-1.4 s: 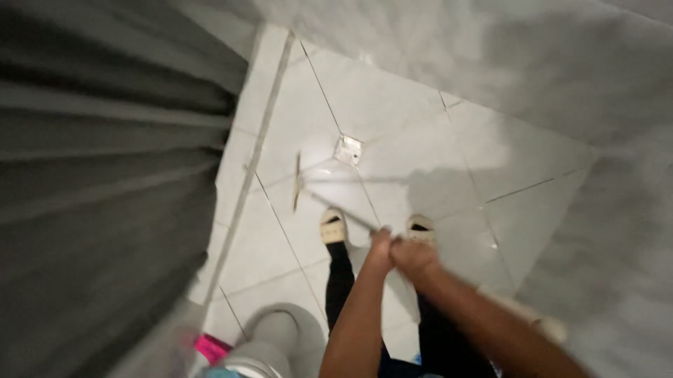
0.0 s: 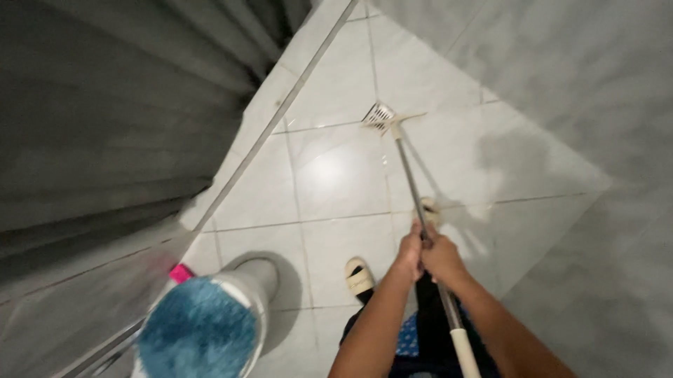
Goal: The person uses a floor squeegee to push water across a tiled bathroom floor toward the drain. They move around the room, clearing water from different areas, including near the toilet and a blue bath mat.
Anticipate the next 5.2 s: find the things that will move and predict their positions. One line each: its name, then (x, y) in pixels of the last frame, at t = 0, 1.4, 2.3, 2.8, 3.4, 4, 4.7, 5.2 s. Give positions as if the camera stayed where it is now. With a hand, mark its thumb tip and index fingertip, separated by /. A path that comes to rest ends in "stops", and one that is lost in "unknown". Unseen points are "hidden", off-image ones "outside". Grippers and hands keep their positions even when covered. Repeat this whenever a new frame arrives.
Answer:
long-handled floor squeegee: (420, 210) (372, 259) (377, 258) (318, 299) (263, 322) (266, 295) (299, 233) (294, 239)
left hand: (419, 229)/(435, 239) (358, 341)/(363, 333) (374, 342)/(383, 339) (306, 375)/outside outside (217, 347)/(216, 353) (311, 271)/(304, 255) (307, 263)/(304, 239)
right hand: (424, 250)/(427, 227) (366, 282)/(369, 277) (378, 277)/(372, 287) (315, 319)/(314, 327) (256, 333)/(256, 330) (248, 304)/(262, 291) (314, 256)/(310, 235) (308, 266)/(306, 261)

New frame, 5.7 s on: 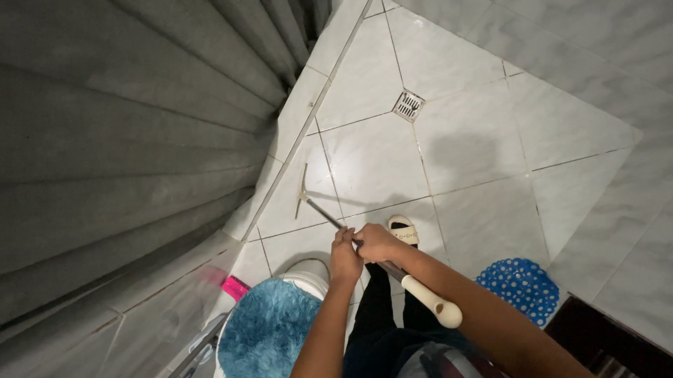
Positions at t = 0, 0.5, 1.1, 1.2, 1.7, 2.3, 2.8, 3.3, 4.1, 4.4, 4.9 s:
long-handled floor squeegee: (341, 228) (342, 229) (341, 217) (340, 220) (344, 218) (441, 109) (498, 49) (533, 37) (483, 96) (527, 77) (390, 165)
left hand: (358, 250)/(352, 229) (362, 252)/(353, 230) (360, 227)/(350, 217) (360, 227)/(354, 219) (363, 211)/(357, 214) (455, 106)/(449, 118) (512, 46)/(503, 65) (552, 47)/(542, 57) (499, 111)/(499, 108) (556, 93)/(554, 87) (424, 170)/(412, 154)
right hand: (364, 253)/(358, 247) (366, 253)/(356, 247) (350, 223)/(349, 222) (355, 221)/(354, 226) (362, 219)/(355, 218) (489, 88)/(481, 88) (562, 14)/(556, 16) (614, 6)/(608, 7) (562, 74)/(558, 74) (628, 55)/(625, 57) (446, 149)/(442, 152)

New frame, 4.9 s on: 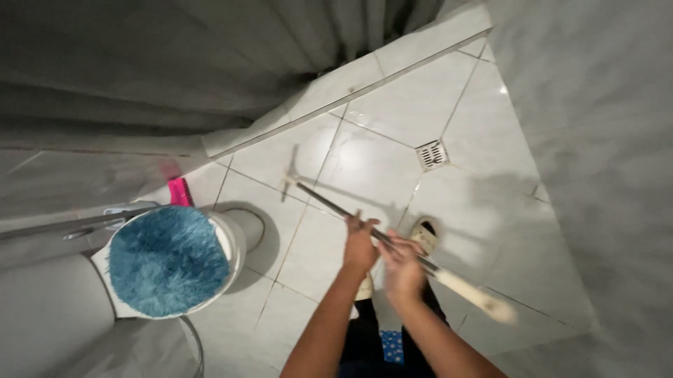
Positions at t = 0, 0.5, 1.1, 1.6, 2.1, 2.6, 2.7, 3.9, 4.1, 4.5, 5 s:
long-handled floor squeegee: (354, 219) (364, 202) (477, 212) (369, 259) (384, 289) (449, 272) (409, 303) (379, 314) (354, 332) (484, 207) (429, 327)
left hand: (379, 242)/(380, 222) (385, 209)/(374, 198) (499, 240)/(488, 229) (397, 275)/(389, 256) (406, 276)/(415, 279) (504, 266)/(502, 264) (447, 296)/(449, 294) (421, 316)/(423, 311) (389, 317)/(386, 316) (534, 191)/(523, 193) (462, 308)/(461, 300)
right hand: (404, 244)/(400, 244) (412, 226)/(415, 224) (524, 276)/(535, 278) (425, 288)/(421, 291) (425, 302)/(423, 307) (506, 303)/(505, 311) (461, 332)/(459, 337) (425, 344)/(427, 343) (396, 333)/(394, 335) (570, 187)/(571, 197) (486, 311)/(485, 318)

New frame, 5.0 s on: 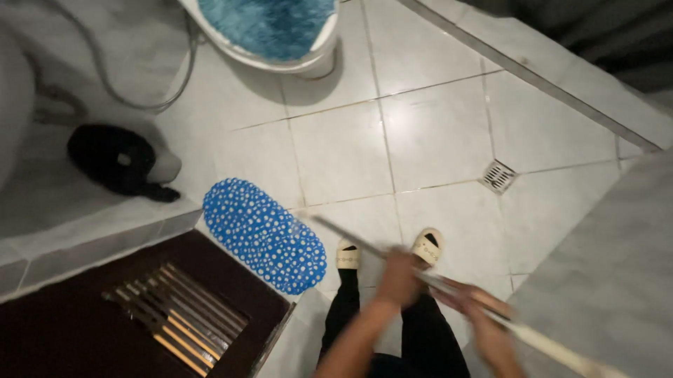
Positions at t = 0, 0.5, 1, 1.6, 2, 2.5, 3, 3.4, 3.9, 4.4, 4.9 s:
long-handled floor squeegee: (391, 260) (413, 234) (494, 245) (351, 228) (362, 224) (500, 248) (445, 265) (581, 268) (473, 255) (572, 253) (532, 326)
left hand: (421, 274)/(425, 270) (444, 248)/(448, 245) (526, 266)/(522, 260) (379, 236)/(372, 241) (390, 238)/(384, 237) (540, 267)/(529, 261) (486, 278)/(477, 270) (628, 303)/(618, 299) (517, 273)/(509, 270) (612, 285)/(605, 276) (534, 348)/(509, 353)
right hand: (462, 293)/(453, 296) (479, 265)/(474, 268) (590, 297)/(583, 310) (380, 242)/(370, 245) (392, 254)/(386, 247) (563, 294)/(549, 283) (499, 300)/(491, 296) (670, 324)/(656, 319) (537, 303)/(526, 289) (649, 317)/(638, 301) (543, 365)/(527, 357)

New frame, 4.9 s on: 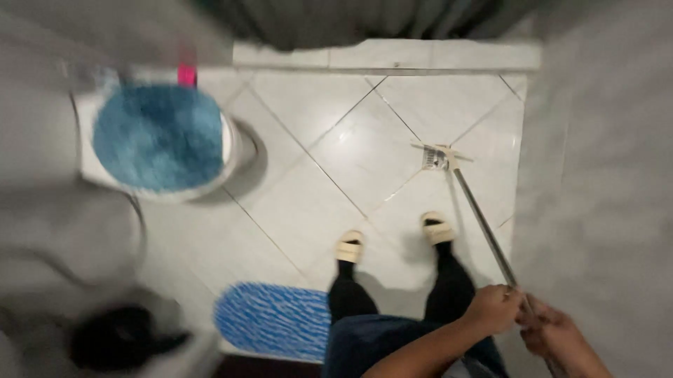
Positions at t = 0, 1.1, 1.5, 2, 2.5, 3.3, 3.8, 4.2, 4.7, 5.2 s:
long-handled floor squeegee: (503, 268) (480, 282) (470, 278) (470, 252) (467, 237) (459, 232) (456, 226) (402, 243) (388, 242) (505, 205)
left hand: (516, 286)/(504, 304) (482, 291)/(480, 296) (467, 288)/(452, 266) (467, 265)/(448, 243) (461, 248)/(443, 225) (454, 244)/(444, 224) (451, 239)/(442, 223) (403, 252)/(408, 259) (385, 240)/(391, 247) (470, 214)/(472, 220)
right hand: (526, 299)/(516, 299) (500, 322)/(495, 324) (492, 323)/(492, 327) (489, 299)/(491, 298) (490, 277)/(492, 276) (475, 272)/(479, 272) (472, 272)/(471, 278) (417, 296)/(414, 299) (430, 280)/(427, 300) (549, 259)/(534, 253)

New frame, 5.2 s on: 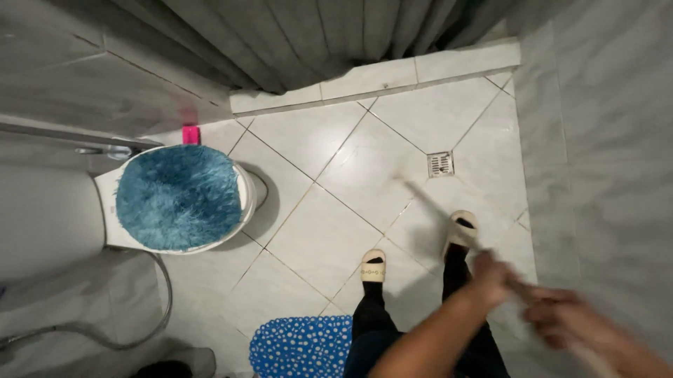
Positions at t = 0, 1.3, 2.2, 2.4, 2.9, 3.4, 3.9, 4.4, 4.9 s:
long-handled floor squeegee: (478, 250) (439, 201) (442, 189) (455, 189) (548, 256) (412, 204) (271, 174) (291, 175) (394, 177)
left hand: (449, 259)/(452, 264) (459, 209)/(424, 207) (456, 204)/(426, 195) (465, 200)/(430, 194) (575, 271)/(533, 263) (420, 209)/(403, 205) (285, 180)/(282, 182) (307, 182)/(292, 187) (408, 188)/(378, 181)
right hand: (527, 308)/(513, 300) (499, 228)/(481, 225) (504, 218)/(491, 214) (516, 219)/(503, 218) (617, 313)/(602, 296) (463, 237)/(461, 234) (295, 191)/(294, 190) (320, 186)/(318, 188) (435, 201)/(428, 198)

